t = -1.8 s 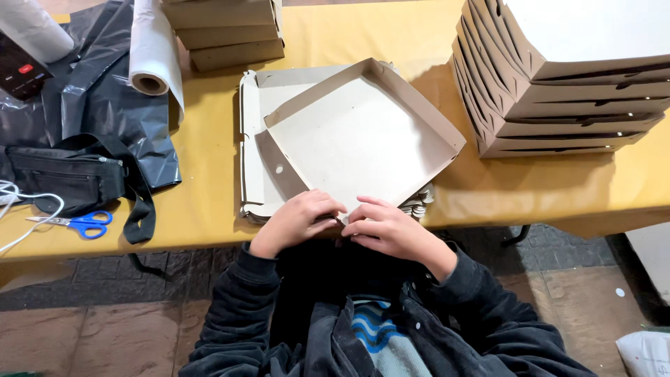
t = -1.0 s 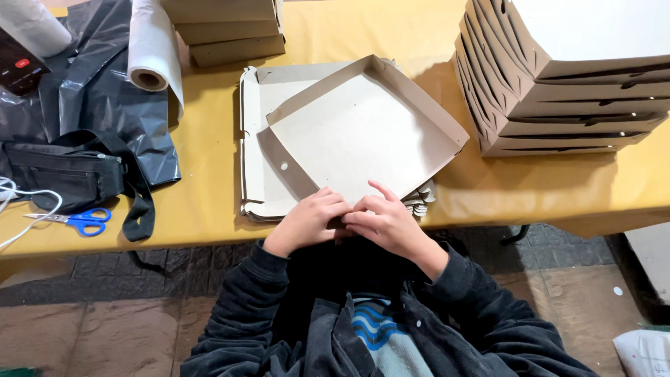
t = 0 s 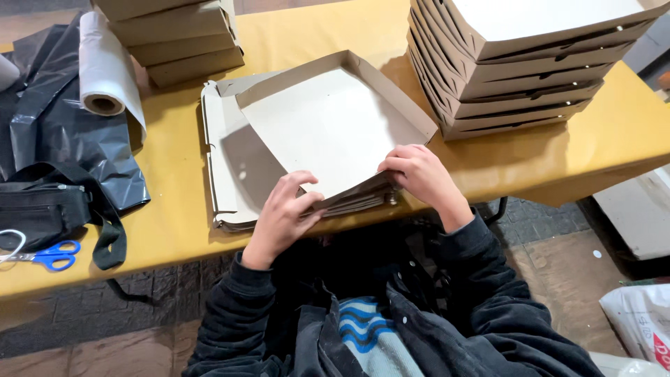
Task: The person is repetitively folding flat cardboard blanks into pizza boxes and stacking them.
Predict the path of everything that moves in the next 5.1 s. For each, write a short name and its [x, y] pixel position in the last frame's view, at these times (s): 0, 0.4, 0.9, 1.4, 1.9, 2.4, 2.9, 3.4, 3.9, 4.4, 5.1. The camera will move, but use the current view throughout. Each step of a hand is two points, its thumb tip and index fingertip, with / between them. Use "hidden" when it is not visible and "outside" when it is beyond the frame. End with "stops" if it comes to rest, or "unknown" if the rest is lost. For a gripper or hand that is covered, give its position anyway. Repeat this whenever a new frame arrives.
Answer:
cardboard pizza box tray: [335, 128] [355, 103] [374, 90] [400, 83] [422, 73] [442, 67] [438, 74] [434, 79] stops
left hand: [323, 209]/[319, 200] [340, 168]/[314, 127] [357, 142]/[332, 96] [388, 137]/[373, 91] [398, 126]/[393, 79] [409, 122]/[410, 81] [410, 133]/[403, 99] [394, 138]/[409, 122] [397, 126]/[387, 108] [404, 155]/[408, 147] [409, 207]/[431, 178]
right hand: [392, 171]/[387, 168] [397, 156]/[396, 151] [406, 143]/[406, 138] [440, 134]/[437, 127] [462, 121]/[460, 115] [481, 115]/[478, 109] [430, 138]/[420, 119] [316, 224]/[297, 182] [290, 254]/[261, 248] [277, 266]/[245, 275] [326, 75]/[328, 55]

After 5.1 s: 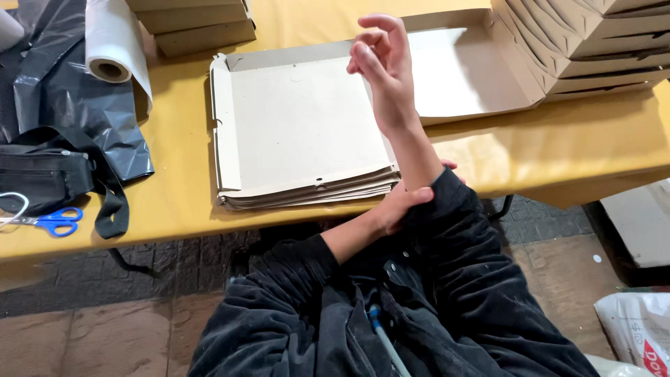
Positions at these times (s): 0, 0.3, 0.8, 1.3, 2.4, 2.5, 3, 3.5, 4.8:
cardboard pizza box tray with vent holes: [306, 120] [306, 120] [306, 120] [306, 120] [310, 113] [310, 113] [310, 106] [308, 110] [310, 121]
left hand: [430, 194]/[454, 166] [413, 174]/[449, 153] [418, 177]/[452, 192] [448, 220]/[455, 199] [303, 179]/[304, 175] [303, 174]/[301, 174] [304, 166]/[299, 166] [311, 170]/[305, 171] [330, 214]/[331, 214]
right hand: [357, 47]/[362, 26] [335, 2]/[341, 11] [359, 38]/[348, 46] [357, 56]/[353, 54] [410, 155]/[404, 150] [408, 153]/[403, 150] [418, 134]/[411, 134] [394, 150]/[395, 134] [404, 132]/[409, 114]

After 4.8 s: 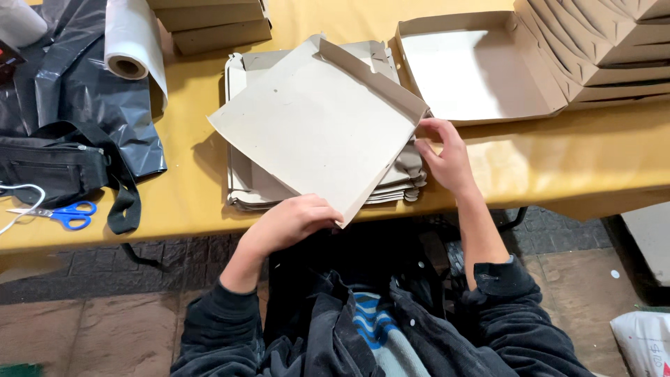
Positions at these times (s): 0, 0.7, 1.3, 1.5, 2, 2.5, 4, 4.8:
cardboard pizza box tray with vent holes: [319, 128] [317, 125] [317, 124] [315, 127] [304, 137] [322, 125] [312, 124] [312, 124]
left hand: [335, 223]/[336, 223] [337, 219]/[337, 210] [321, 217]/[321, 205] [295, 206]/[296, 195] [283, 217]/[282, 207] [264, 216]/[268, 206] [321, 218]/[342, 204] [323, 221]/[332, 209]
right hand: [415, 141]/[421, 123] [346, 224]/[340, 218] [339, 227]/[335, 216] [338, 243]/[328, 213] [366, 219]/[362, 211] [417, 165]/[416, 154] [334, 220]/[330, 217] [327, 223]/[325, 214]

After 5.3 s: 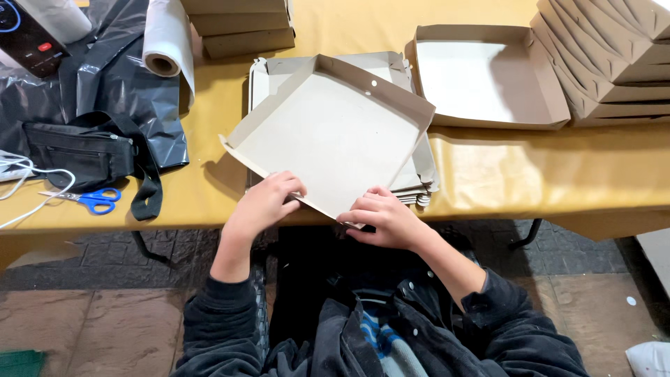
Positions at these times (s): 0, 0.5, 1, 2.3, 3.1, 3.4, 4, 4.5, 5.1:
cardboard pizza box tray with vent holes: [329, 135] [322, 137] [344, 134] [345, 129] [350, 126] [352, 125] [352, 124] [350, 127] [347, 111]
left hand: [299, 206]/[299, 199] [253, 205]/[256, 199] [276, 200]/[283, 197] [309, 213]/[317, 210] [332, 214]/[329, 207] [336, 219]/[333, 211] [339, 230]/[332, 210] [319, 216]/[313, 209] [314, 197]/[315, 195]
right hand: [345, 228]/[340, 219] [374, 211]/[365, 205] [423, 192]/[416, 188] [438, 154]/[438, 139] [333, 220]/[328, 212] [336, 223]/[334, 212] [329, 216]/[328, 209] [364, 195]/[359, 177] [434, 153]/[437, 150]

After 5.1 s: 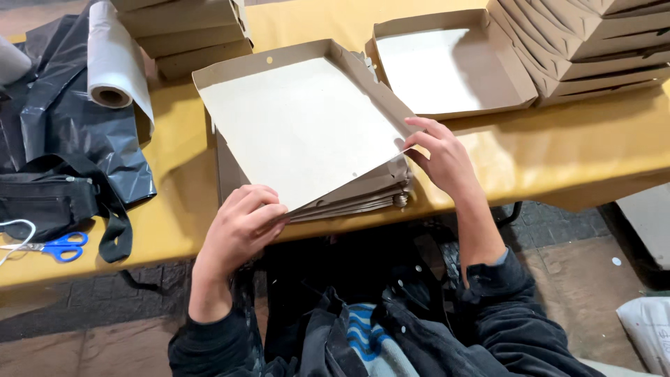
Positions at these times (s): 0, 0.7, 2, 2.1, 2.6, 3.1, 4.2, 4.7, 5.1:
cardboard pizza box tray with vent holes: [307, 124] [422, 59] [453, 61] [453, 61] [453, 60] stops
flat cardboard pizza box blank: [236, 168] [236, 168] [236, 168] [236, 168] [236, 168] [236, 168] [262, 123] [243, 122] [242, 116]
left hand: [286, 216]/[287, 213] [376, 137]/[375, 134] [405, 135]/[400, 129] [404, 136]/[400, 131] [407, 148]/[411, 120] [369, 201]/[369, 175] [337, 207]/[340, 183] [316, 197]/[315, 186] [310, 184]/[313, 179]
right hand: [404, 151]/[407, 148] [497, 119]/[498, 113] [529, 95]/[527, 75] [527, 98]/[527, 76] [516, 109]/[524, 82] [453, 129]/[448, 122] [379, 150]/[382, 138] [363, 148]/[365, 136] [370, 154]/[368, 140]

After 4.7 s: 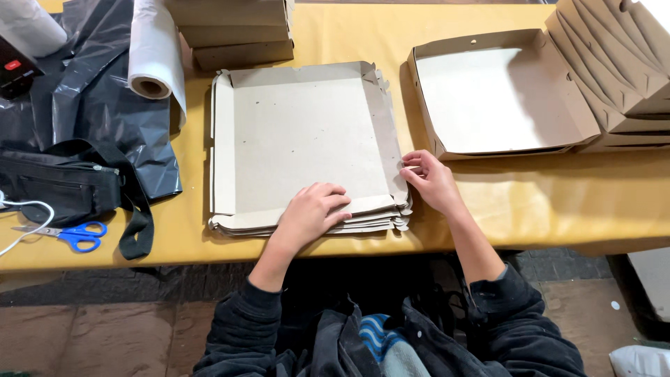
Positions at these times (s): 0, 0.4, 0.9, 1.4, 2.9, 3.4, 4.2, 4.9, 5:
left hand: [348, 215]/[348, 204] [343, 202]/[346, 196] [338, 200]/[352, 189] [346, 209]/[348, 197] [355, 198]/[366, 187] [352, 196]/[358, 201] [380, 194]/[386, 197] [370, 205]/[379, 190] [370, 205]/[379, 188]
right hand: [402, 172]/[405, 160] [409, 180]/[409, 164] [410, 189]/[404, 179] [407, 195]/[405, 185] [405, 188]/[403, 185] [406, 188]/[404, 184] [402, 191]/[400, 186] [407, 191]/[405, 187] [408, 189]/[406, 184]

